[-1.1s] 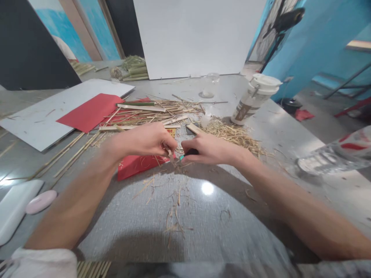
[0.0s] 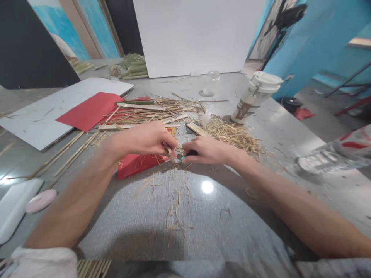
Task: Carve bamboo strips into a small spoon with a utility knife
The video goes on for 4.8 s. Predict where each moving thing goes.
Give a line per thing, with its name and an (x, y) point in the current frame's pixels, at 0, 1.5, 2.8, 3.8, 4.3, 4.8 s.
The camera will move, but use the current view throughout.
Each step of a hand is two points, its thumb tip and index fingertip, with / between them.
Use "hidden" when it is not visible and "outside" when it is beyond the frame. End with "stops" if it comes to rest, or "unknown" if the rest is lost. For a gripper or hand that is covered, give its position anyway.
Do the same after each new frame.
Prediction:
short bamboo piece: (172, 155) (172, 156) (171, 154) (151, 131) (133, 148) (157, 134)
green and black utility knife: (185, 157) (185, 156) (184, 157) (196, 139) (197, 138) (215, 116)
left hand: (169, 153)/(176, 160) (169, 153)/(173, 160) (169, 150)/(168, 157) (147, 127)/(143, 121) (110, 128)/(128, 133) unknown
right hand: (182, 161)/(189, 158) (182, 160)/(188, 158) (181, 163)/(190, 161) (176, 157)/(182, 155) (179, 156)/(181, 152) (209, 124)/(212, 126)

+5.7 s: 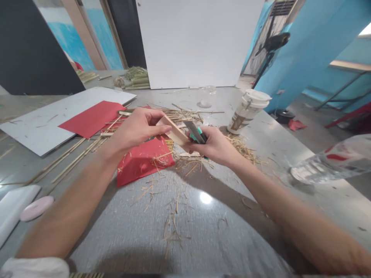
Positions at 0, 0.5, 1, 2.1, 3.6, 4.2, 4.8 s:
short bamboo piece: (176, 134) (162, 155) (168, 170) stops
green and black utility knife: (198, 134) (198, 135) (192, 158) (180, 169) (182, 168) (179, 173) (180, 171)
left hand: (173, 127)/(173, 128) (163, 150)/(164, 155) (169, 165)/(174, 173) (167, 165)/(167, 173) (169, 164)/(169, 175) (170, 165)/(168, 174) (172, 166)/(170, 174)
right hand: (185, 147)/(188, 145) (191, 139)/(197, 144) (189, 162)/(191, 164) (180, 163)/(189, 172) (183, 158)/(190, 170) (181, 164)/(189, 173) (182, 161)/(188, 169)

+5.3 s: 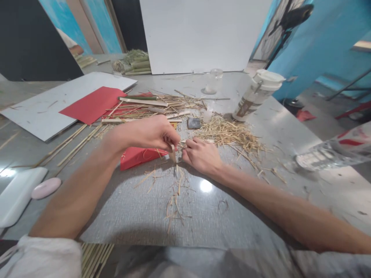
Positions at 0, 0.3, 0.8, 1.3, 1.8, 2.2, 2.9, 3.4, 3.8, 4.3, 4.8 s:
short bamboo piece: (172, 154) (173, 153) (150, 128) (166, 126) (181, 135) (180, 138) (174, 148) (171, 155) stops
green and black utility knife: (181, 158) (181, 159) (182, 156) (200, 142) (213, 131) (212, 132) (208, 132) (208, 128) (196, 146) stops
left hand: (175, 152)/(171, 158) (176, 151)/(169, 157) (146, 117)/(143, 114) (161, 109)/(158, 109) (173, 140)/(180, 136) (189, 143)/(188, 140) (174, 152)/(174, 154) (168, 152)/(173, 158) (168, 151)/(165, 158) (170, 150)/(168, 157) (163, 152)/(167, 157)
right hand: (184, 149)/(190, 158) (183, 149)/(189, 157) (185, 147)/(191, 159) (179, 143)/(186, 148) (192, 130)/(202, 138) (190, 125)/(197, 138) (185, 127)/(201, 142) (186, 129)/(204, 142) (193, 151)/(202, 152) (195, 150)/(206, 152) (196, 148)/(202, 151)

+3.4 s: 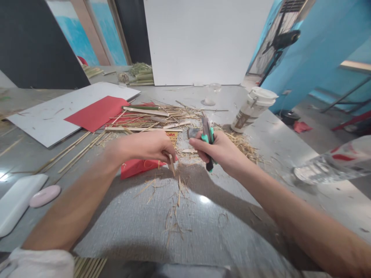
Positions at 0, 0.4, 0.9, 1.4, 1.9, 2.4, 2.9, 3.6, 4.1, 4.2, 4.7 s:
short bamboo piece: (172, 164) (173, 164) (174, 164) (174, 164) (174, 165) (174, 165) (175, 165) (175, 170) stops
green and black utility knife: (208, 140) (196, 156) (196, 157) (194, 157) (193, 157) (191, 158) (191, 158) (192, 164) (187, 168) (189, 165) (186, 169)
left hand: (169, 161)/(174, 168) (169, 161)/(166, 168) (170, 160)/(169, 166) (164, 162)/(168, 167) (165, 162)/(168, 167) (164, 162)/(167, 168) (164, 163)/(166, 167) (167, 163)/(171, 172) stops
right hand: (187, 140)/(204, 153) (194, 161)/(201, 162) (195, 160)/(206, 162) (196, 158)/(202, 161) (195, 159)/(200, 162) (190, 149)/(202, 164) (193, 148)/(203, 164) (191, 152)/(207, 167) (190, 156)/(201, 167) (190, 155)/(201, 166) (188, 158)/(198, 168)

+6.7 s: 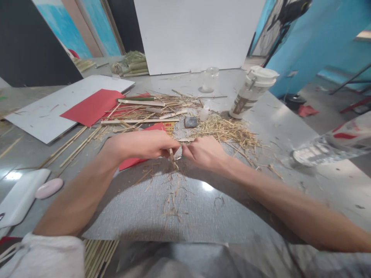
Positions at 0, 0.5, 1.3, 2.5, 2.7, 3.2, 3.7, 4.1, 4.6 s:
left hand: (161, 152)/(168, 160) (162, 152)/(168, 159) (162, 152)/(171, 161) (163, 155)/(164, 161) (165, 155)/(161, 161) (171, 152)/(166, 160) (167, 155)/(166, 161) stops
right hand: (184, 147)/(193, 157) (184, 150)/(194, 159) (183, 150)/(194, 160) (188, 143)/(200, 157) (189, 141)/(201, 156) (190, 141)/(201, 156) (190, 142)/(199, 155) (187, 150)/(196, 158) (189, 145)/(197, 156)

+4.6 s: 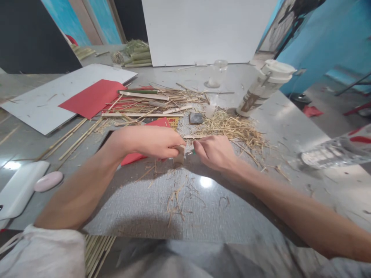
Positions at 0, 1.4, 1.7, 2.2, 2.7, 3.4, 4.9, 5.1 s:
short bamboo piece: (180, 153) (179, 152) (178, 153) (179, 152) (176, 151) (159, 131) (178, 157) (176, 155)
green and black utility knife: (190, 152) (188, 155) (187, 157) (187, 157) (186, 156) (188, 156) (188, 159) (188, 159)
left hand: (173, 154)/(174, 161) (174, 154)/(174, 160) (173, 152)/(174, 160) (172, 152)/(172, 158) (170, 148)/(172, 156) (165, 123)/(167, 129) (183, 157)/(173, 163) (182, 157)/(176, 163)
right hand: (194, 142)/(201, 154) (191, 145)/(200, 155) (190, 147)/(202, 157) (190, 148)/(201, 157) (190, 148)/(200, 157) stops

